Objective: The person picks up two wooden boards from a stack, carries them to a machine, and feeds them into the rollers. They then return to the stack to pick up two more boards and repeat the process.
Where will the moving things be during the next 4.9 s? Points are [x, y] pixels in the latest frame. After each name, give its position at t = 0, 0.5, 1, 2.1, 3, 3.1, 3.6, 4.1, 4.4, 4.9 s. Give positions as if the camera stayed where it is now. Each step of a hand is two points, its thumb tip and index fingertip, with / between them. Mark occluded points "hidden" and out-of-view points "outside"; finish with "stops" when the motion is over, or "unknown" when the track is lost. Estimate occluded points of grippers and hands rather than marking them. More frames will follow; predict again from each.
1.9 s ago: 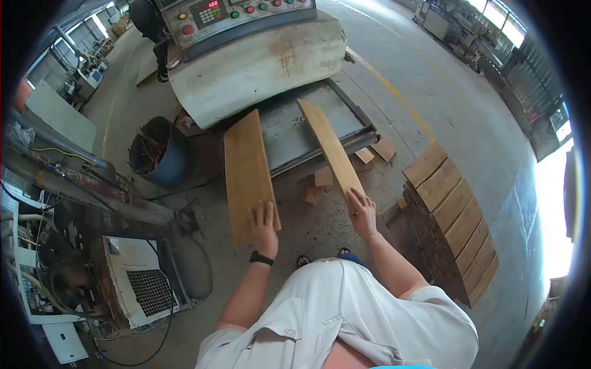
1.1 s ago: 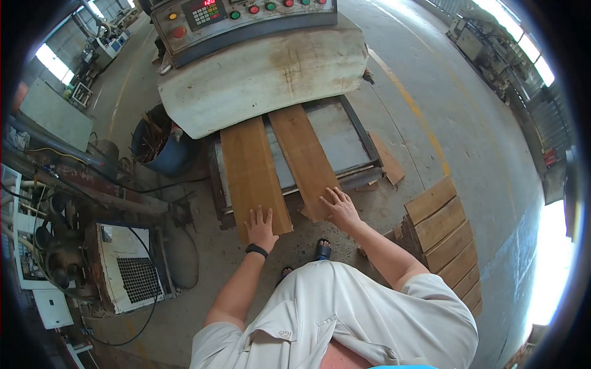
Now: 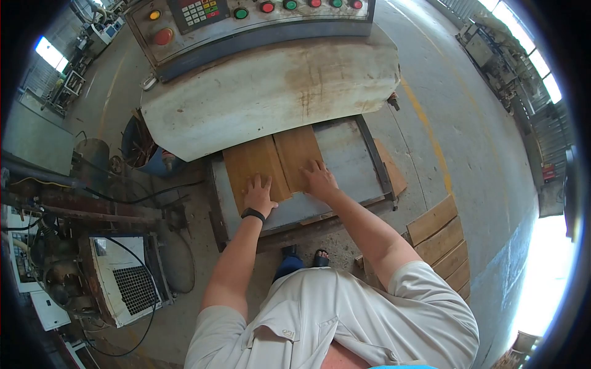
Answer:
wide brown wooden board: [254, 166] [251, 159] [322, 163] hidden hidden hidden hidden hidden hidden hidden
brown wooden board: [299, 157] [295, 148] [300, 144] hidden hidden hidden hidden hidden hidden hidden
left hand: [276, 206]/[269, 177] [273, 182]/[260, 156] [120, 338]/[148, 298] outside [418, 317]/[422, 312] [426, 322]/[429, 317] [423, 329]/[425, 324] [420, 322]/[421, 316] [427, 315]/[427, 307] [434, 309]/[437, 298]
right hand: [307, 190]/[303, 168] [299, 175]/[296, 152] [319, 194]/[321, 177] [321, 366]/[321, 365] [370, 365]/[369, 364] [374, 364]/[373, 364] outside [421, 356]/[420, 356] [428, 347]/[428, 347] [436, 333]/[437, 333]

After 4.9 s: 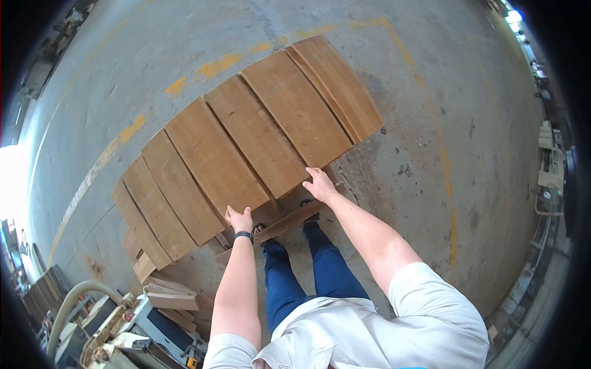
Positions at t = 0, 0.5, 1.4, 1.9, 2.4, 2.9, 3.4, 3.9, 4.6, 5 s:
wide brown wooden board: [217, 157] [214, 158] [220, 175] [175, 199] [183, 265] [223, 363] outside outside outside outside
bark-edged wooden board: [256, 137] [256, 137] [263, 154] [259, 162] [300, 237] [305, 271] [213, 357] outside outside outside
left hand: [247, 208]/[226, 207] [238, 208]/[218, 213] [234, 231]/[239, 229] [184, 254]/[182, 246] [201, 303]/[195, 293] outside/[229, 368] outside outside outside outside
right hand: [305, 184]/[310, 168] [294, 184]/[306, 165] [302, 200]/[302, 199] [301, 218]/[303, 203] [328, 285]/[333, 269] [330, 301]/[331, 283] outside/[253, 364] outside outside outside

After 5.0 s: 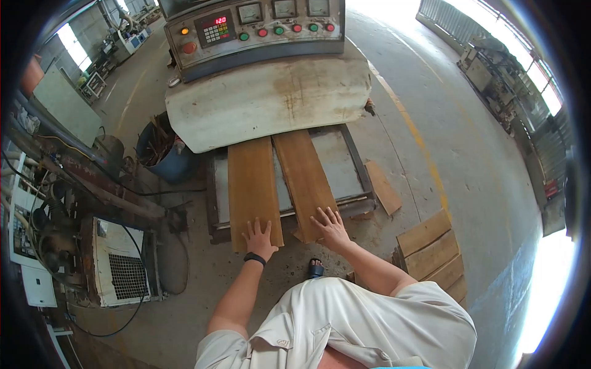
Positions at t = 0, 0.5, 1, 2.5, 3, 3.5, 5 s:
wide brown wooden board: [253, 191] [249, 167] [240, 153] [273, 153] hidden hidden hidden
bark-edged wooden board: [306, 184] [294, 157] [280, 144] [300, 148] hidden hidden hidden
left hand: [276, 248]/[269, 221] [274, 211]/[265, 186] [270, 191]/[261, 168] [326, 241]/[334, 230] [341, 296]/[345, 290] [351, 313]/[354, 309] [414, 349]/[412, 344]
right hand: [319, 241]/[312, 217] [300, 203]/[295, 180] [291, 186]/[286, 164] [349, 269]/[352, 265] outside outside outside

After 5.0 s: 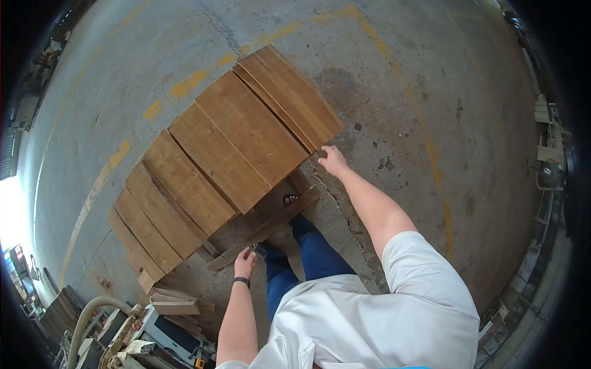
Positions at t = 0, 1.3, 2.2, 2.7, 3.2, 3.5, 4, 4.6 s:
wide brown wooden board: [253, 126] [243, 126] [242, 124] [224, 175] [204, 236] [205, 241] [193, 323] outside
streaked wooden board: [295, 96] [291, 105] [288, 107] [304, 132] [298, 185] [289, 229] [286, 253] [218, 322]
left hand: [254, 253]/[249, 247] [278, 172]/[264, 178] [272, 172]/[268, 172] [210, 238]/[210, 233] [179, 284]/[178, 275] [187, 294]/[182, 282] [206, 363]/[198, 358] outside
right hand: [321, 160]/[325, 148] [303, 152]/[323, 138] [296, 153]/[301, 153] [318, 188]/[323, 183] [328, 240]/[334, 236] [317, 279]/[324, 273] [309, 299]/[315, 292] [257, 361]/[257, 356]

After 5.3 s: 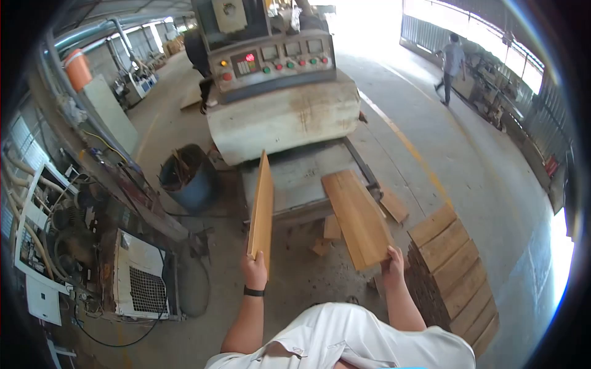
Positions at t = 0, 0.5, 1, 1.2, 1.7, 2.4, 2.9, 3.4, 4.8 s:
wide brown wooden board: [261, 212] [278, 196] [282, 186] [281, 183] [275, 169] [272, 164] [271, 161] [277, 154] hidden
streaked wooden board: [357, 218] [335, 189] [331, 172] [327, 168] [311, 154] [304, 150] [302, 146] [310, 149] hidden
left hand: [260, 252]/[254, 238] [292, 239]/[296, 219] [298, 234]/[295, 213] [296, 226]/[294, 206] [286, 197]/[284, 180] [281, 182]/[279, 166] [279, 173]/[277, 159] [303, 174]/[304, 163] [369, 291]/[369, 289]
right hand: [392, 248]/[393, 246] [364, 220]/[361, 221] [355, 218]/[349, 201] [350, 210]/[342, 195] [326, 179]/[320, 168] [315, 164]/[311, 154] [312, 163]/[309, 155] [363, 209]/[364, 206] [358, 368]/outside

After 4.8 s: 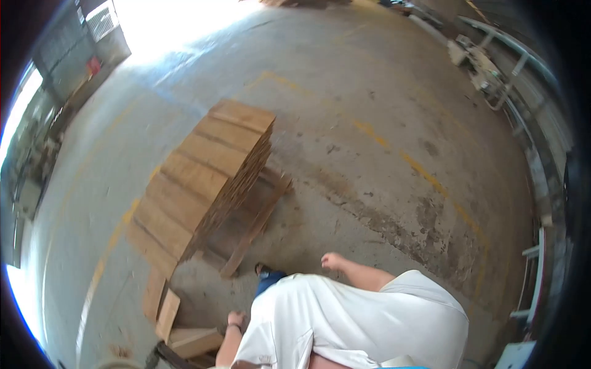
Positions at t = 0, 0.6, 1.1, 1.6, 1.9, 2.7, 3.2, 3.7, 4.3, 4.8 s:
narrow brown wooden board: [151, 249] [151, 249] [151, 249] [151, 249] [150, 248] [142, 242] [146, 233] [145, 239] [159, 262] [187, 337]
wavy-edged wooden board: [175, 200] [175, 200] [175, 200] [175, 200] [175, 200] [173, 199] [177, 202] [184, 203] [193, 192] [191, 219]
left hand: [246, 314]/[243, 312] [221, 282]/[217, 281] [234, 265]/[229, 267] [181, 269]/[187, 273] [167, 267]/[172, 268] [159, 256]/[157, 259] [170, 253]/[163, 252] [170, 254]/[165, 255] [185, 276]/[182, 275] [231, 340]/[223, 342]
right hand: [323, 266]/[322, 261] [308, 230]/[309, 228] [259, 185]/[259, 183] [204, 213]/[207, 215] [194, 213]/[203, 218] [182, 218]/[185, 196] [192, 226]/[192, 203] [203, 212]/[207, 214] [217, 195]/[214, 189] [224, 202]/[220, 201]

